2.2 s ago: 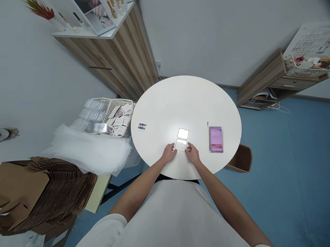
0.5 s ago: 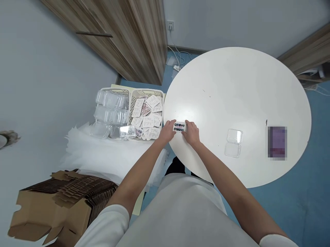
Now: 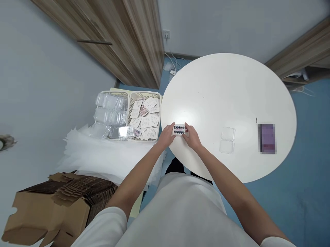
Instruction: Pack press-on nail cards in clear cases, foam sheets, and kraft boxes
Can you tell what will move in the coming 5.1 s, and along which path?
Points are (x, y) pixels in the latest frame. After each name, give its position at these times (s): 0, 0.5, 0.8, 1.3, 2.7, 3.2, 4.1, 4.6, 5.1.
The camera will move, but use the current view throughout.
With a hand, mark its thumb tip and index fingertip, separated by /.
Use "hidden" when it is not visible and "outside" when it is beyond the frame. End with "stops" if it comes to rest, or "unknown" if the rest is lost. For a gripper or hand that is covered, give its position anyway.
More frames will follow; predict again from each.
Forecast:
clear plastic hinged case: (227, 140) (227, 140) (227, 140) (227, 140) (228, 140) (230, 143) (261, 161) (259, 166) (258, 167)
white card of dark press-on nails: (179, 130) (212, 147) (231, 156) (228, 148) (226, 146) (229, 149) (258, 168) stops
left hand: (174, 136)/(175, 123) (205, 153)/(209, 140) (225, 163)/(229, 150) (223, 155)/(224, 142) (221, 151)/(216, 140) (220, 151)/(219, 143) (255, 172)/(244, 156) (248, 169)/(238, 155) (247, 167)/(239, 154)
right hand: (183, 135)/(184, 123) (216, 155)/(219, 141) (234, 164)/(236, 150) (231, 155)/(232, 143) (233, 153)/(233, 141) (238, 153)/(234, 143) (275, 153)/(259, 146) (281, 164)/(262, 154) (276, 167)/(263, 153)

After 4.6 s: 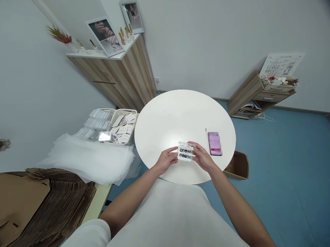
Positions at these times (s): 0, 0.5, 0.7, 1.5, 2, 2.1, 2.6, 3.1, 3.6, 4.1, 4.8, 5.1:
clear plastic hinged case: (186, 152) (186, 153) (185, 151) (186, 153) (188, 153) (188, 152) (190, 151) (169, 150) (145, 138) (144, 134) stops
white card of dark press-on nails: (186, 153) (186, 153) (185, 152) (186, 154) (188, 153) (188, 153) (190, 152) (169, 150) (145, 138) (144, 134) stops
left hand: (178, 154)/(178, 148) (178, 153)/(178, 147) (178, 152)/(178, 147) (182, 156)/(180, 164) (184, 156)/(179, 163) (184, 156)/(180, 163) (186, 159)/(184, 147) (167, 156)/(163, 146) (142, 143)/(141, 135) (141, 140)/(140, 133) (141, 140)/(139, 133) (141, 140)/(137, 132)
right hand: (195, 147)/(189, 143) (195, 151)/(190, 143) (195, 152)/(192, 145) (193, 157)/(193, 151) (193, 157)/(194, 152) (194, 157)/(194, 152) (195, 157)/(196, 148) (174, 156)/(175, 145) (149, 144)/(151, 135) (146, 140)/(150, 130) stops

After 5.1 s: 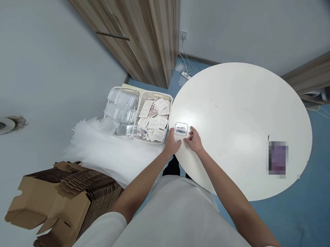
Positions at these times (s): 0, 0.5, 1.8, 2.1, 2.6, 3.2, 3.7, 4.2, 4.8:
white foam sheet: hidden hidden (120, 152) (120, 152) (124, 151) (118, 156) (115, 155) (141, 149) (210, 148)
left hand: (179, 140)/(174, 128) (180, 153)/(181, 148) (142, 175)/(138, 165) (142, 173)/(137, 163) (141, 172)/(137, 164) (123, 164)/(130, 157) (115, 166)/(120, 162) (131, 162)/(122, 160) (203, 152)/(199, 136)
right hand: (185, 139)/(191, 127) (195, 155)/(194, 149) (145, 162)/(138, 156) (146, 154)/(140, 147) (143, 150)/(142, 148) (127, 158)/(128, 157) (126, 169)/(121, 164) (140, 151)/(139, 142) (243, 174)/(240, 165)

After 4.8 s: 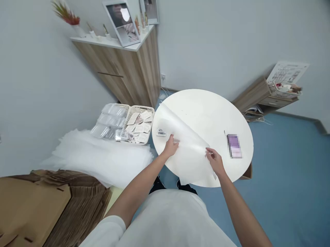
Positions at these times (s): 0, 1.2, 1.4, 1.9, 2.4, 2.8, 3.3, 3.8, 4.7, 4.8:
clear plastic hinged case: (161, 132) (161, 132) (161, 132) (161, 132) (162, 131) (167, 132) (197, 148) (202, 154) stops
white card of dark press-on nails: (161, 132) (161, 132) (161, 132) (161, 132) (162, 131) (167, 133) (197, 148) (202, 154) stops
white foam sheet: (187, 145) (194, 149) (194, 149) (194, 149) (194, 149) (194, 149) (194, 149) (194, 149) (194, 146) (195, 146)
left hand: (178, 144)/(174, 133) (195, 156)/(196, 147) (195, 156)/(196, 146) (187, 150)/(185, 140) unknown
right hand: (208, 154)/(206, 150) (209, 157)/(207, 150) (209, 155)/(206, 148) (195, 146)/(194, 139) (166, 138)/(165, 132) (173, 140)/(171, 133) (205, 155)/(201, 150) (210, 162)/(205, 155) (209, 167)/(207, 169) (210, 169)/(208, 170)

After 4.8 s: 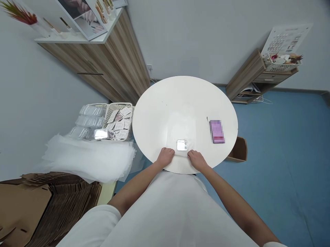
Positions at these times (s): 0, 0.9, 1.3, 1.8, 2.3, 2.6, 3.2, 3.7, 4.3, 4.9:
left hand: (173, 155)/(175, 156) (175, 149)/(178, 146) (179, 156)/(181, 150) (178, 161)/(180, 157) (178, 149)/(178, 147) (176, 146)/(175, 141) (175, 156)/(178, 148) (176, 152)/(177, 151) (170, 140)/(169, 138) (177, 153)/(179, 148)
right hand: (190, 157)/(188, 158) (190, 148)/(187, 146) (184, 154)/(184, 149) (184, 161)/(185, 158) (184, 146)/(185, 147) (185, 143)/(186, 142) (184, 156)/(183, 150) (185, 153)/(185, 152) (192, 144)/(194, 138) (184, 154)/(183, 149)

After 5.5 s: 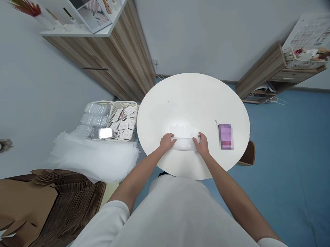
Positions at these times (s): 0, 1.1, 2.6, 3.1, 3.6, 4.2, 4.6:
left hand: (175, 140)/(174, 137) (188, 160)/(194, 152) (177, 148)/(171, 144) (184, 150)/(182, 148) (188, 163)/(188, 151) (184, 153)/(186, 143) (184, 154)/(186, 145)
right hand: (195, 139)/(198, 135) (196, 147)/(198, 148) (190, 153)/(188, 142) (186, 152)/(184, 143) (186, 146)/(185, 144) (187, 156)/(183, 146) (186, 158)/(183, 150)

